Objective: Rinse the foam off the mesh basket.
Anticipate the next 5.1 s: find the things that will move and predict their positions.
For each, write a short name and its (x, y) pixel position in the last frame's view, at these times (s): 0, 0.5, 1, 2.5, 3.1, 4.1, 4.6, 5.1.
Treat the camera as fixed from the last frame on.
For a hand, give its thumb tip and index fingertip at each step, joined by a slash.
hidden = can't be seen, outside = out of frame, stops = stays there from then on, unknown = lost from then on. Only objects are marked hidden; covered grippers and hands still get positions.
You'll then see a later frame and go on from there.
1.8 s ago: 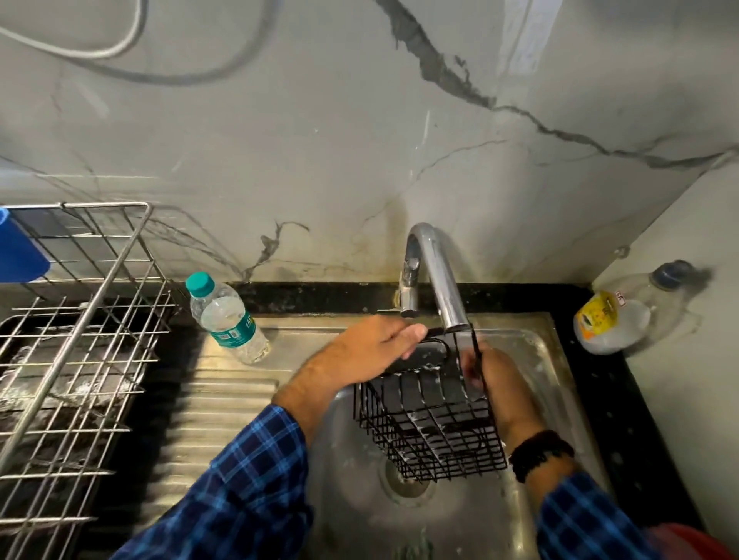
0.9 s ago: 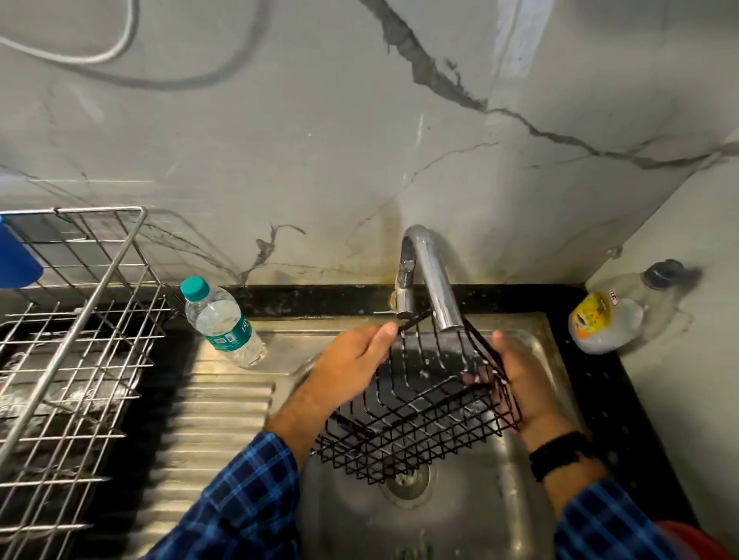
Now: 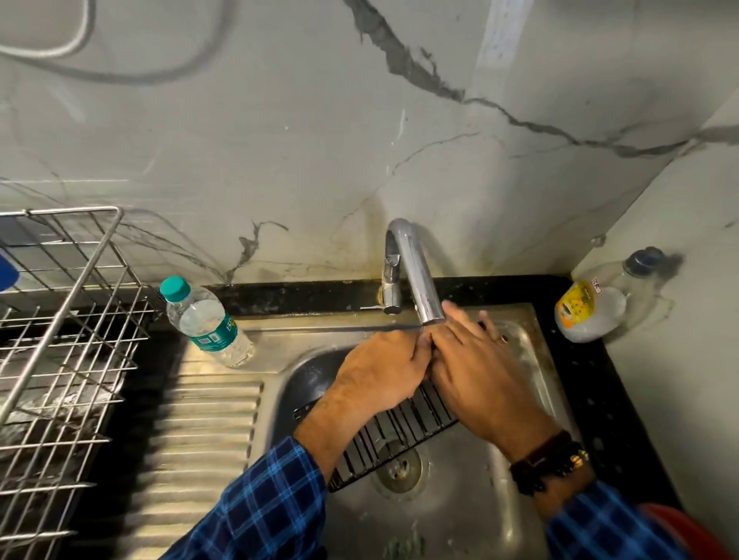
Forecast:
black wire mesh basket: (395, 410) (407, 381) (419, 387) (437, 381) (405, 366) (398, 375) (412, 366) (410, 363)
left hand: (431, 330)/(424, 361) (348, 327)/(343, 363) (432, 306)/(422, 337) (333, 331)/(353, 340) (304, 368)/(313, 388) (333, 313)/(333, 334) (306, 321)/(342, 341) (304, 338)/(335, 356)
right hand: (436, 348)/(426, 347) (477, 320)/(484, 362) (455, 305)/(436, 338) (358, 378)/(369, 325) (463, 336)/(511, 324) (449, 323)/(500, 325) (385, 367)/(394, 315) (371, 386)/(378, 336)

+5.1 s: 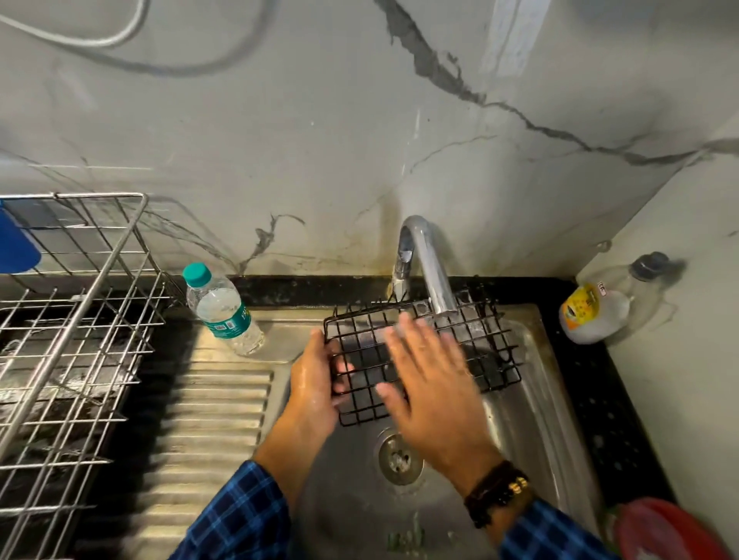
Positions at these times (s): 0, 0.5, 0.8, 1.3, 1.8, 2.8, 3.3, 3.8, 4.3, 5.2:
black wire mesh basket: (421, 356) (421, 354) (419, 374) (429, 377) (430, 380) (391, 355) (409, 365) (399, 362) (404, 371) (398, 387)
left hand: (318, 328)/(348, 346) (328, 315)/(343, 338) (335, 333)/(353, 357) (392, 349)/(393, 330) (396, 378)/(387, 361) (358, 317)/(347, 319) (373, 317)/(361, 324) (364, 311)/(349, 322) (377, 321)/(373, 288) (394, 318)/(384, 338)
right hand: (385, 375)/(392, 328) (412, 354)/(417, 330) (366, 381)/(391, 375) (385, 373)/(390, 358) (390, 401)/(388, 361) (448, 354)/(459, 325) (409, 358)/(431, 310) (383, 375)/(402, 351) (395, 361)/(414, 381) (399, 351)/(408, 339)

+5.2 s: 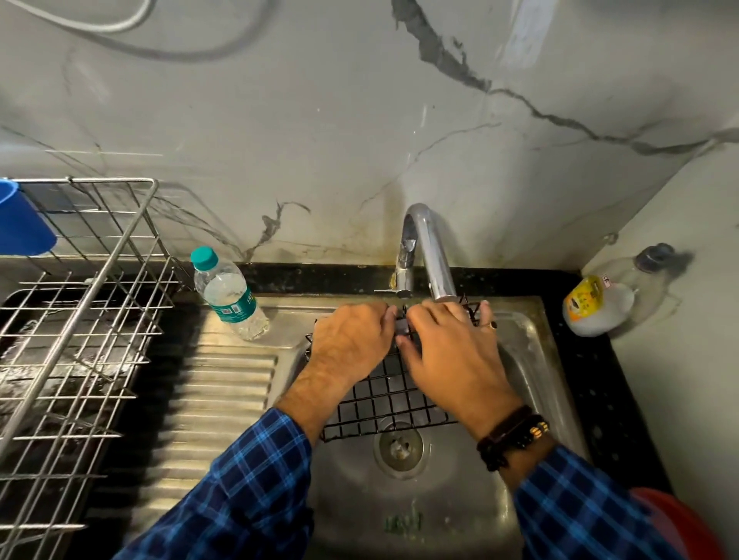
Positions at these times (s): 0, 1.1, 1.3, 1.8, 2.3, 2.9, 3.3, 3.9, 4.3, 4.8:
black wire mesh basket: (398, 372) (390, 346) (410, 352) (393, 370) (375, 359) (387, 358) (377, 359) (377, 368) (400, 356) (404, 362)
left hand: (396, 304)/(386, 324) (389, 285)/(377, 296) (389, 295)/(383, 315) (379, 313)/(369, 312) (428, 353)/(426, 335) (424, 341)/(414, 335) (449, 335)/(445, 320) (434, 327)/(426, 328) (409, 324)/(406, 306) (410, 328)/(409, 330)
right hand: (400, 336)/(409, 325) (402, 351)/(410, 303) (390, 388)/(387, 338) (438, 319)/(441, 336) (465, 308)/(438, 337) (470, 306)/(458, 343) (461, 313)/(443, 340) (464, 324)/(446, 344) (487, 313)/(482, 341) (487, 311)/(461, 344)

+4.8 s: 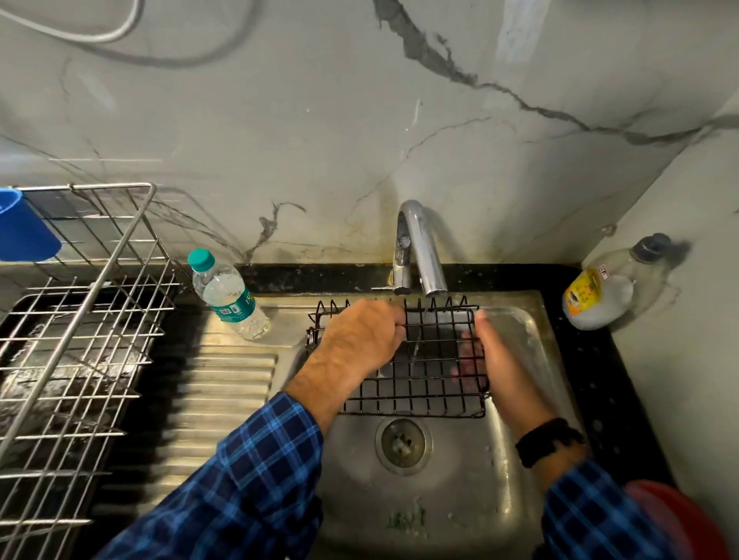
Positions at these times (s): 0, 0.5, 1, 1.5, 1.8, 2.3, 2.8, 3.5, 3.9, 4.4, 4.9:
black wire mesh basket: (400, 358) (393, 357) (399, 345) (417, 338) (422, 361) (432, 339) (415, 340) (395, 333) (400, 373) (405, 389) (407, 396)
left hand: (404, 324)/(404, 326) (399, 332)/(403, 314) (404, 328)/(407, 292) (431, 317)/(437, 281) (408, 328)/(408, 310) (430, 375)/(421, 320) (423, 385)/(408, 343) (408, 315)/(390, 299) (362, 309)/(378, 336) (372, 334)/(390, 368) (373, 371)/(383, 374)
right hand: (480, 305)/(456, 339) (407, 354)/(407, 301) (423, 360)/(423, 332) (440, 342)/(417, 310) (434, 356)/(423, 332) (448, 330)/(440, 292) (432, 330)/(419, 286) (449, 286)/(444, 265) (385, 395)/(372, 349) (467, 304)/(467, 294) (467, 312)/(448, 318)

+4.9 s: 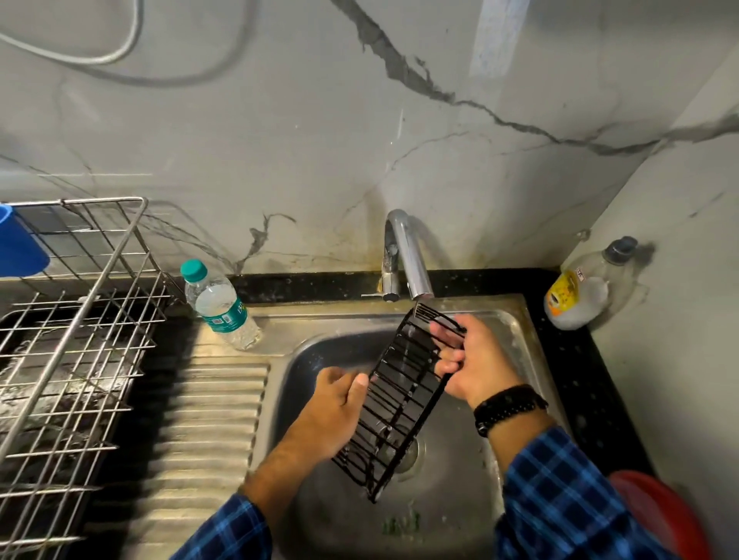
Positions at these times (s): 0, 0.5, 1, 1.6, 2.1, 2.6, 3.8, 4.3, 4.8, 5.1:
black wire mesh basket: (398, 398) (399, 380) (409, 379) (454, 423) (445, 386) (440, 391) (360, 405) (339, 375) (327, 361) (350, 347)
left hand: (365, 375)/(375, 378) (352, 306)/(374, 345) (390, 333)/(385, 350) (424, 364)/(407, 378) (382, 342)/(389, 362) (371, 344)/(384, 363) (277, 386)/(280, 388) (254, 365)/(258, 346) (257, 351)/(257, 333) (275, 344)/(274, 320)
right hand: (454, 315)/(435, 321) (382, 361)/(370, 395) (379, 416)/(383, 439) (397, 345)/(388, 353) (422, 329)/(430, 341) (421, 328)/(422, 341) (399, 328)/(411, 337) (410, 380)/(406, 364) (428, 358)/(409, 354) (437, 350)/(419, 349)

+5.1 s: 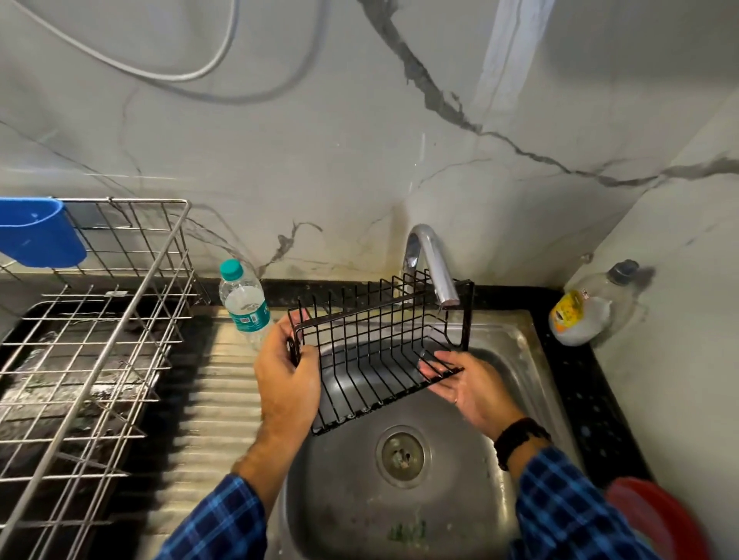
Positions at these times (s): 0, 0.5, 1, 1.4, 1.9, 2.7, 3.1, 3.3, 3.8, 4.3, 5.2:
black wire mesh basket: (379, 346) (385, 337) (379, 330) (382, 330) (398, 330) (502, 301) (504, 292) (490, 286) (470, 288) (465, 301) (419, 328)
left hand: (310, 341)/(311, 318) (317, 351)/(306, 318) (312, 342)/(299, 305) (316, 343)/(304, 308) (335, 344)/(319, 308) (407, 317)/(412, 271) (417, 319)/(422, 299) (414, 326)/(415, 302) (397, 331)/(400, 299) (388, 330)/(395, 291) (344, 356)/(349, 334)
right hand: (453, 357)/(435, 356) (439, 353)/(425, 349) (460, 348)/(453, 340) (446, 359)/(435, 352) (429, 359)/(420, 356) (433, 343)/(427, 336) (437, 341)/(434, 330) (426, 348)/(410, 353) (432, 350)/(424, 356) (430, 351)/(426, 352) (470, 343)/(518, 325)

